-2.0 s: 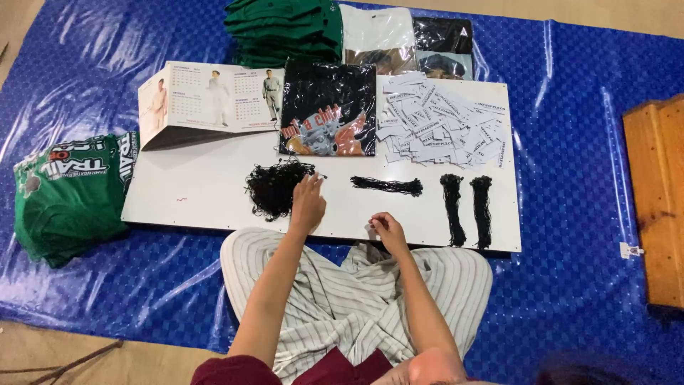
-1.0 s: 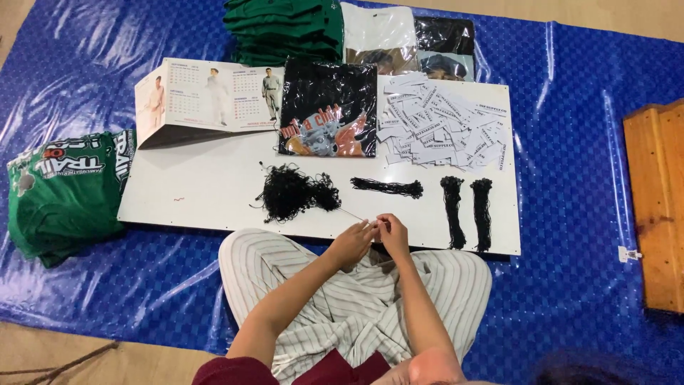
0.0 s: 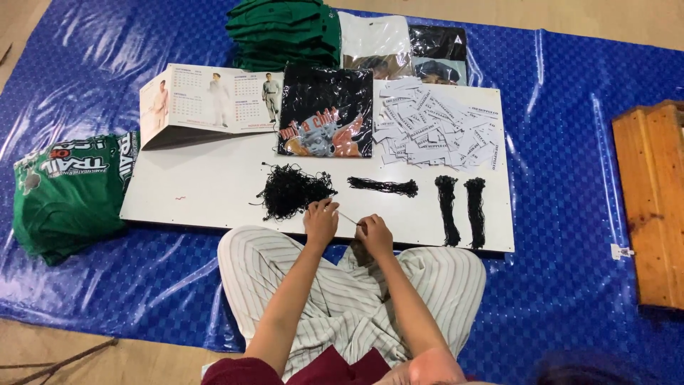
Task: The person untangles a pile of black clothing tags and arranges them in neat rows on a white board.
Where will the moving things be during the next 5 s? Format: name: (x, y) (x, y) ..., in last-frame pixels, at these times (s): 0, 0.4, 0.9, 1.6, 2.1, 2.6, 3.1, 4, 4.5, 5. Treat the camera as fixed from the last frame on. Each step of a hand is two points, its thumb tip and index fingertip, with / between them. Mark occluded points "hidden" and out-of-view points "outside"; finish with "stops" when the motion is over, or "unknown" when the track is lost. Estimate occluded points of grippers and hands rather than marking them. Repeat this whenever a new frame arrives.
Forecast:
small bunch of black tag strings: (347, 218) (340, 219) (345, 232) hidden hidden hidden hidden hidden (355, 234) (362, 221)
left hand: (336, 214)/(337, 207) (320, 202)/(317, 200) (316, 205)/(316, 199) (325, 203)/(325, 196) (326, 204)/(324, 198) (328, 201)/(322, 198) (322, 195)/(319, 196) (343, 218)/(342, 218) (359, 234)/(359, 232) (340, 217)/(337, 217)
right hand: (357, 226)/(360, 225) (357, 231)/(360, 230) (361, 231)/(362, 228) (360, 232)/(361, 229) (361, 234)/(362, 230) (362, 233)/(363, 230) (363, 232)/(363, 229) (363, 229)/(365, 223) (361, 233)/(362, 231) (389, 222)/(386, 221)

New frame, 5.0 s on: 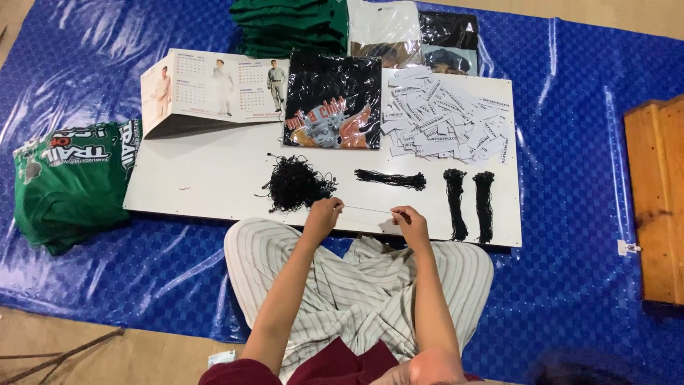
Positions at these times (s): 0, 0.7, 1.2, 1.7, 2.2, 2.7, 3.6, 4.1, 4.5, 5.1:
small bunch of black tag strings: (368, 211) (359, 208) hidden hidden hidden hidden hidden (344, 212) (355, 205) (360, 222)
left hand: (345, 207)/(342, 206) (329, 196)/(326, 196) (300, 186)/(302, 186) (300, 185)/(284, 176) (288, 170)/(285, 166) (308, 186)/(303, 180) (333, 200)/(328, 183) (340, 213)/(349, 192) (335, 205)/(341, 198) (317, 200)/(325, 192)
right hand: (395, 213)/(391, 211) (395, 215)/(391, 213) (374, 220)/(373, 213) (374, 218)/(373, 213) (376, 218)/(374, 213) (375, 218)/(373, 212) (375, 218)/(374, 211) (341, 215)/(341, 209) (375, 206)/(372, 206) (393, 211)/(390, 212)

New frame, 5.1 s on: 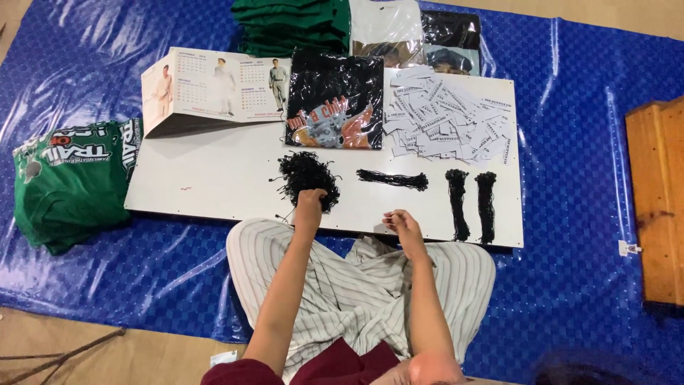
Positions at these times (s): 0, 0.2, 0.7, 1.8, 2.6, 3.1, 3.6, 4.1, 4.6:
small bunch of black tag strings: (361, 224) (363, 230) (363, 223) (385, 192) (385, 190) hidden hidden hidden hidden
left hand: (317, 202)/(325, 194) (350, 228)/(354, 205) (358, 227)/(359, 223) (356, 189)/(351, 189) (354, 194)/(350, 187) (375, 214)/(371, 203) (370, 210)/(364, 197) (328, 218)/(326, 210) (333, 209)/(325, 204)
right hand: (394, 213)/(391, 214) (372, 221)/(369, 220) (369, 220)/(366, 220) (419, 196)/(418, 197) (419, 195)/(419, 191) (414, 201)/(410, 194) (414, 205)/(411, 197) (412, 213)/(410, 205) (413, 219)/(412, 211)

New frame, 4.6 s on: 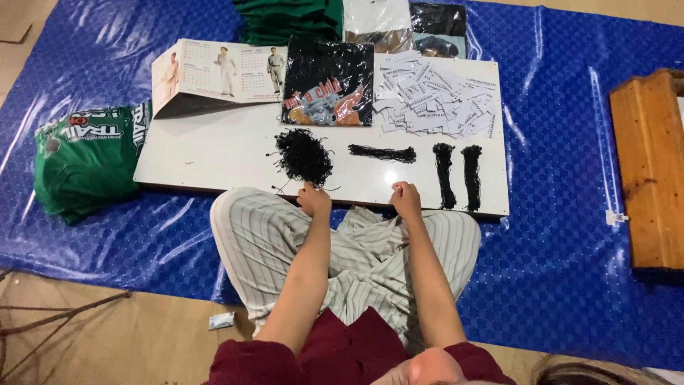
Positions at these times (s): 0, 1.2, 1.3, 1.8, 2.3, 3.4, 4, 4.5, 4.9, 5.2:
black tag string: hidden hidden hidden (316, 190) (335, 204) (369, 178) (371, 173) hidden hidden hidden
left hand: (321, 189)/(312, 185) (297, 187)/(299, 190) (300, 189)/(303, 194) (317, 181)/(314, 177) (356, 210)/(352, 205) (340, 177)/(338, 177) (344, 172)/(339, 161) (314, 198)/(312, 191) (321, 190)/(321, 185) (322, 190)/(320, 185)
right hand: (395, 195)/(393, 187) (381, 182)/(378, 175) (376, 186)/(373, 180) (364, 199)/(360, 195) (359, 210)/(359, 205) (400, 176)/(401, 176) (399, 173)/(405, 170) (395, 182)/(397, 174) (393, 186)/(396, 177) (392, 187)/(394, 178)

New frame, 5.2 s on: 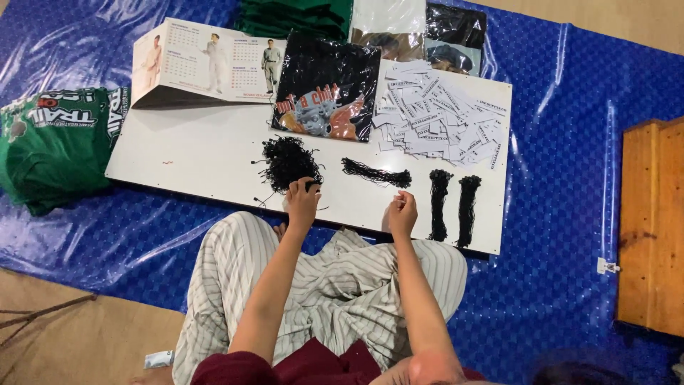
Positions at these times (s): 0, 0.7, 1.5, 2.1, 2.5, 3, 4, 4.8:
black tag string: hidden (322, 207) (338, 213) (376, 186) (377, 180) (379, 180) hidden hidden
left hand: (320, 196)/(318, 190) (319, 197)/(323, 199) (363, 228)/(363, 224) (346, 181)/(341, 179) (349, 173)/(343, 169) (351, 169)/(347, 166) (374, 195)/(363, 169) (374, 197)/(363, 171)
right hand: (395, 202)/(397, 192) (398, 205)/(401, 196) (365, 227)/(366, 221) (407, 194)/(407, 191) (407, 188)/(412, 186) (408, 190)/(409, 187) (390, 200)/(386, 192) (397, 199)/(395, 191)

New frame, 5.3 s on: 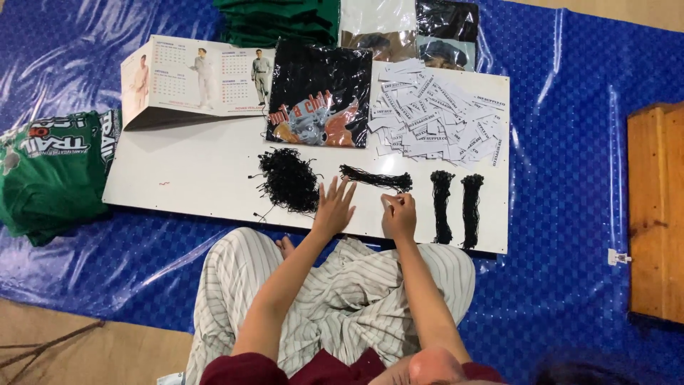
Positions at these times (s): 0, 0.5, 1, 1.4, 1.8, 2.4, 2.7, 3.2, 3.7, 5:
black tag string: hidden hidden hidden hidden hidden hidden (283, 176) (276, 147) (328, 204) (384, 200)
left hand: (355, 207)/(353, 183) (294, 194)/(293, 186) (275, 188)/(263, 183) (287, 186)/(280, 181) (286, 188)/(283, 182) (291, 183)/(286, 189) (286, 172)/(283, 172) (271, 146)/(270, 133) (343, 225)/(341, 220) (341, 220)/(342, 198)
right hand: (389, 206)/(382, 198) (390, 206)/(385, 200) (391, 205)/(386, 200) (391, 206)/(386, 200) (392, 206)/(386, 201) (392, 207)/(386, 202) (391, 207)/(385, 200) (389, 206)/(384, 199) (364, 218)/(362, 208) (361, 215)/(362, 213)

